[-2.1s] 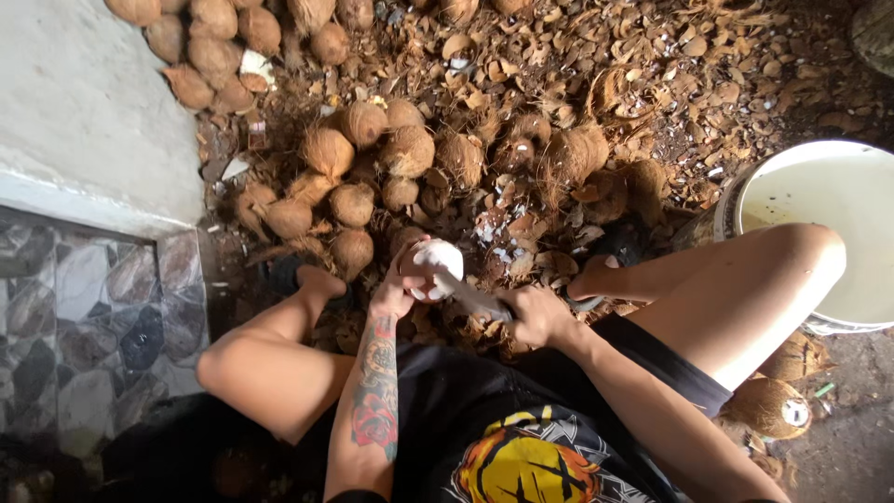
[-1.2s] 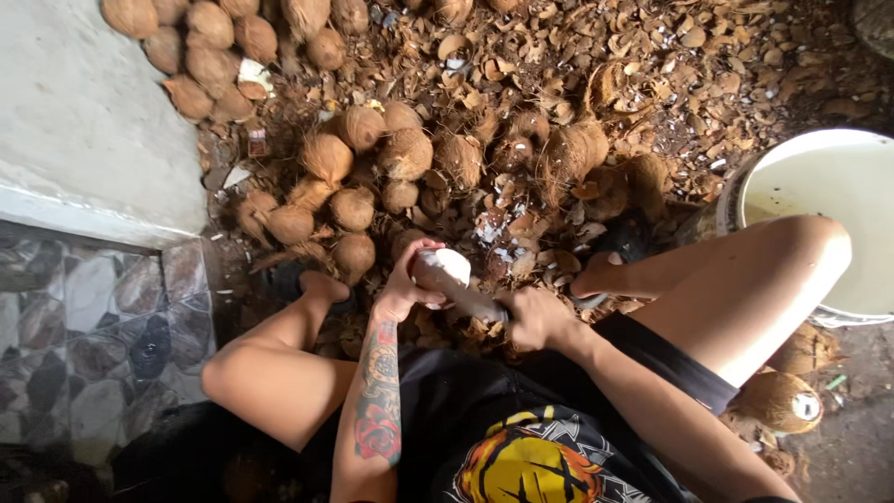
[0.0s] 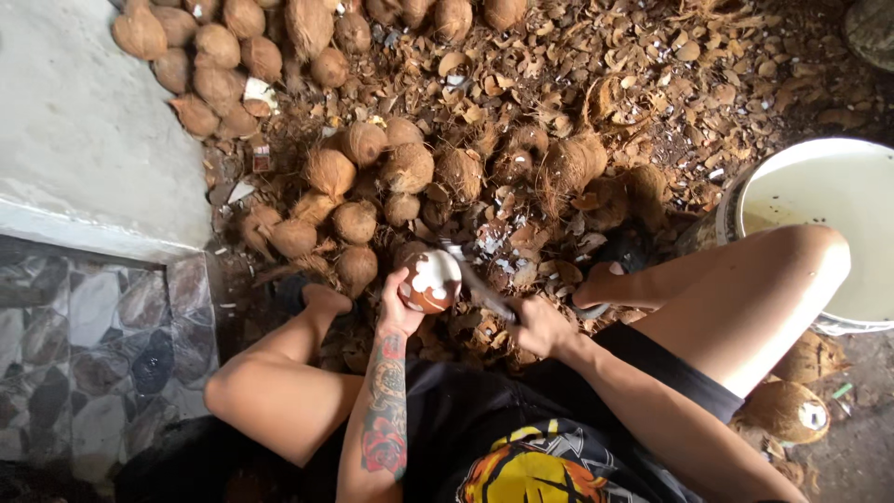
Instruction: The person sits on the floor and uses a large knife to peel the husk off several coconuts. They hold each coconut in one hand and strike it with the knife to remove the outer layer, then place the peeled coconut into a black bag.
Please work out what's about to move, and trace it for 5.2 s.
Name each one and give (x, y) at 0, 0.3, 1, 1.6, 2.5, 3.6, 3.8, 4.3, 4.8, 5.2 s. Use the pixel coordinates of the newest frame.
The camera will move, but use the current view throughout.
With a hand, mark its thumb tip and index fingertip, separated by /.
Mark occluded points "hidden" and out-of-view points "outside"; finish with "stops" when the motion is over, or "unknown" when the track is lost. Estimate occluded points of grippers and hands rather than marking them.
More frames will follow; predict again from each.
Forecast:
peeled coconut with white patches: (430, 281) (430, 280) (432, 277) (428, 279) (434, 285) (427, 283) (423, 272) (423, 286) (408, 270) (242, 291)
large curved knife: (482, 289) (481, 280) (475, 306) (483, 277) (480, 285) (485, 273) (485, 254) (477, 206) (484, 210) (484, 210)
left hand: (406, 268)/(422, 261) (405, 262)/(422, 259) (406, 257)/(423, 264) (394, 268)/(416, 248) (444, 302)/(429, 250) (409, 282)/(409, 244) (392, 256)/(411, 247) (396, 269)/(414, 274) (373, 261)/(393, 255) (177, 296)/(216, 268)
right hand: (516, 339)/(508, 331) (510, 325)/(503, 322) (507, 336)/(502, 328) (510, 329)/(509, 325) (511, 334)/(520, 330) (505, 315)/(514, 300) (502, 296)/(516, 285) (491, 243)/(502, 230) (445, 240)/(440, 238) (273, 302)/(262, 249)

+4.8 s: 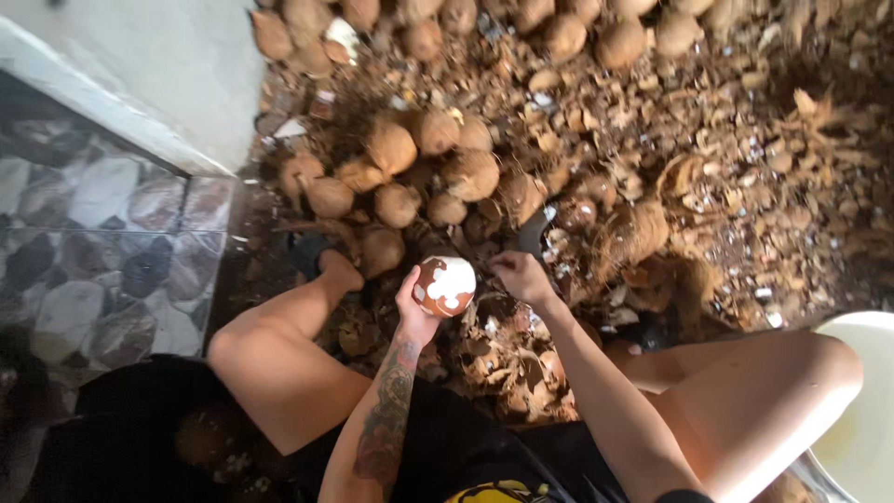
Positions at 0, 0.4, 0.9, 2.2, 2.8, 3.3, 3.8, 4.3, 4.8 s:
peeled coconut with white patches: (444, 285) (280, 273) (123, 423) (206, 412) stops
large curved knife: (531, 235) (531, 235) (531, 235) (531, 235) (531, 235) (535, 259) (578, 276) (540, 286) (560, 300)
brown hairy coconut: (440, 271) (440, 271) (440, 271) (440, 271) (440, 271) (440, 271) (439, 259) (453, 258) (487, 311)
left hand: (417, 265)/(435, 265) (226, 247)/(271, 228) (77, 421)/(113, 403) (158, 380)/(165, 381) (368, 208)/(374, 201) (419, 260)/(398, 272) (455, 248)/(418, 264) (467, 246)/(433, 244) (471, 276)/(485, 276)
right hand: (492, 270)/(487, 266) (324, 291)/(328, 229) (165, 406)/(171, 361) (253, 341)/(241, 311) (556, 270)/(559, 270) (530, 298)/(550, 291) (559, 306)/(560, 305) (502, 298)/(517, 303) (524, 321)/(537, 328)

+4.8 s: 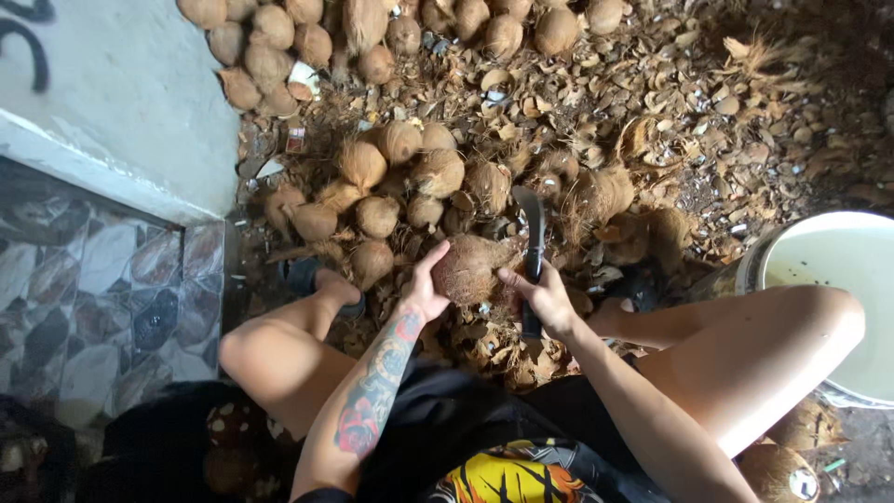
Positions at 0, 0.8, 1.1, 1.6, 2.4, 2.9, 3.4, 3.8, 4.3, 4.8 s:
large curved knife: (535, 251) (491, 267) (481, 286) (497, 271) (522, 240) (543, 232) (705, 225) (606, 219) (597, 193) (588, 245)
brown hairy coconut: (467, 270) (454, 278) (446, 280) (451, 276) (481, 315) (488, 307) (441, 281) (452, 296) (453, 309) (446, 279)
tuft of coconut husk: hidden hidden hidden hidden (494, 286) (505, 288) (657, 244) hidden hidden hidden
left hand: (446, 241)/(463, 243) (437, 248)/(434, 254) (428, 255)/(430, 263) (432, 258)/(432, 260) (492, 300)/(489, 274) (495, 304)/(505, 272) (419, 263)/(439, 258) (430, 274)/(451, 277) (435, 284)/(447, 290) (418, 262)/(445, 260)
right hand: (499, 271)/(515, 278) (501, 326)/(502, 332) (498, 333)/(508, 340) (505, 306)/(502, 317) (496, 293)/(502, 278) (517, 293)/(522, 279) (661, 253)/(672, 248) (583, 232)/(592, 233) (588, 208)/(578, 216) (579, 250)/(570, 260)

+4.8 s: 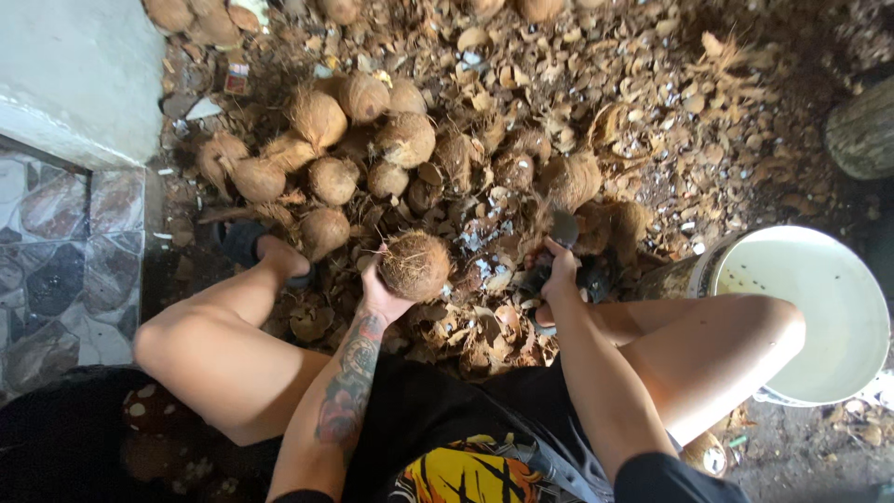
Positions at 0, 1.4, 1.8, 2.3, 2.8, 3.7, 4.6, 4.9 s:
large curved knife: (562, 238) (465, 322) (468, 300) (492, 341) (569, 426) (472, 313) (482, 348) (594, 350)
brown hairy coconut: (413, 265) (413, 270) (410, 269) (408, 264) (411, 266) (409, 265) (429, 274) (423, 274)
left hand: (383, 246)/(413, 244) (378, 247)/(395, 247) (386, 246)/(402, 250) (388, 250)/(408, 250) (387, 243)/(408, 243) (391, 242)/(407, 245) (414, 256)/(432, 242) (403, 246)/(417, 251)
right hand: (546, 237)/(537, 247) (454, 356)/(466, 373) (469, 348)/(484, 362) (478, 349)/(478, 354) (481, 384)/(498, 402) (468, 364)/(479, 373) (471, 407)/(479, 401) (509, 450)/(530, 440)

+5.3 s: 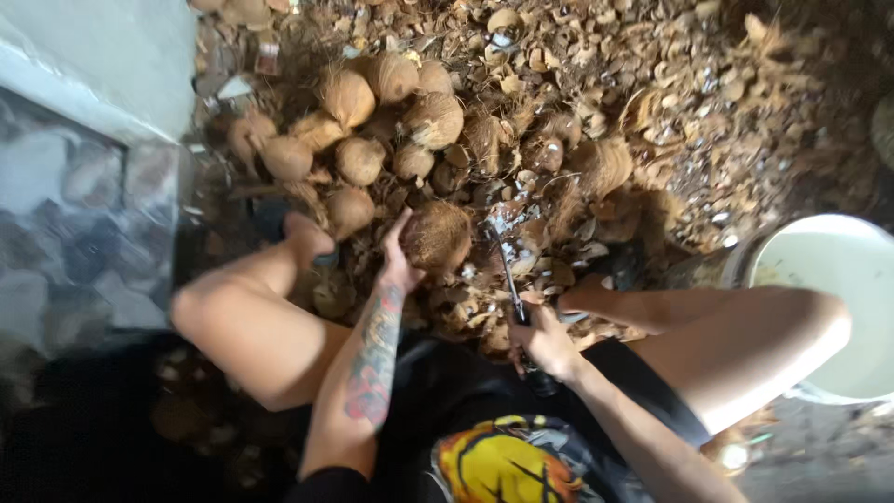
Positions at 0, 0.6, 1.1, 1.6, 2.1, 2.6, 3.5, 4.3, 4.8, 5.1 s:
large curved knife: (513, 286) (488, 289) (506, 334) (484, 294) (516, 274) (477, 289) (515, 260) (637, 301) (528, 288) (490, 293)
left hand: (411, 208)/(429, 211) (426, 215)/(448, 223) (418, 205)/(438, 211) (433, 225)/(423, 224) (418, 214)/(436, 224) (424, 213)/(427, 222) (398, 223)/(424, 219) (417, 220)/(432, 222) (411, 218)/(428, 214) (408, 220)/(420, 214)
right hand: (508, 338)/(510, 338) (498, 347)/(507, 359) (486, 356)/(485, 356) (491, 355)/(500, 362) (508, 322)/(504, 325) (481, 340)/(501, 341) (514, 318)/(523, 326) (520, 350)/(533, 351) (511, 331)/(517, 343) (491, 348)/(498, 372)

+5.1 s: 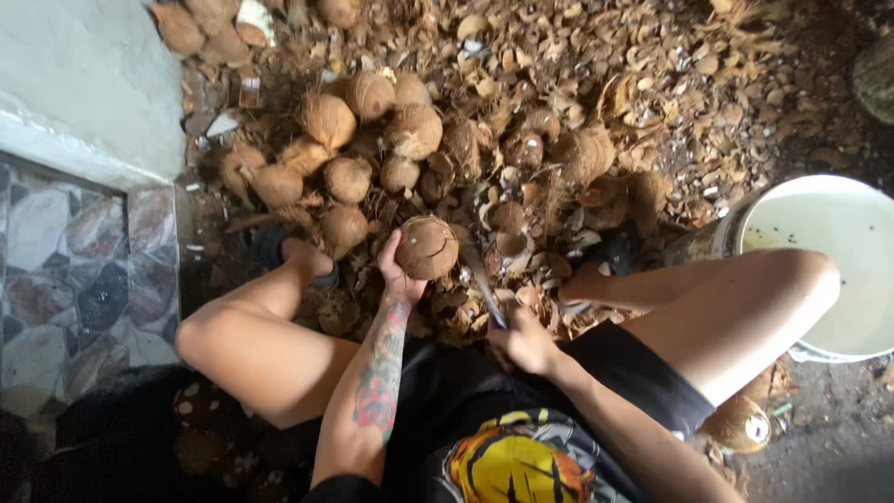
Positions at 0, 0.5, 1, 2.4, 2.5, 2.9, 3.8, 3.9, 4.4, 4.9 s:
large curved knife: (485, 286) (657, 368) (538, 275) (481, 299) (487, 293) (604, 406) (497, 253) (507, 253) (486, 253) (475, 284)
left hand: (398, 225)/(410, 218) (414, 236)/(421, 235) (412, 227)/(428, 238) (405, 224)/(422, 231) (407, 223)/(422, 232) (392, 230)/(418, 229) (389, 227)/(406, 225) (386, 212)/(401, 207) (378, 226)/(397, 216) (397, 222)/(411, 218)
right hand: (491, 340)/(500, 363) (510, 339)/(516, 345) (510, 330)/(515, 329) (502, 341)/(498, 313) (495, 333)/(513, 355) (549, 352)/(533, 358) (498, 319)/(506, 322) (510, 320)/(514, 316) (490, 310)/(514, 341) (494, 344)/(506, 360)

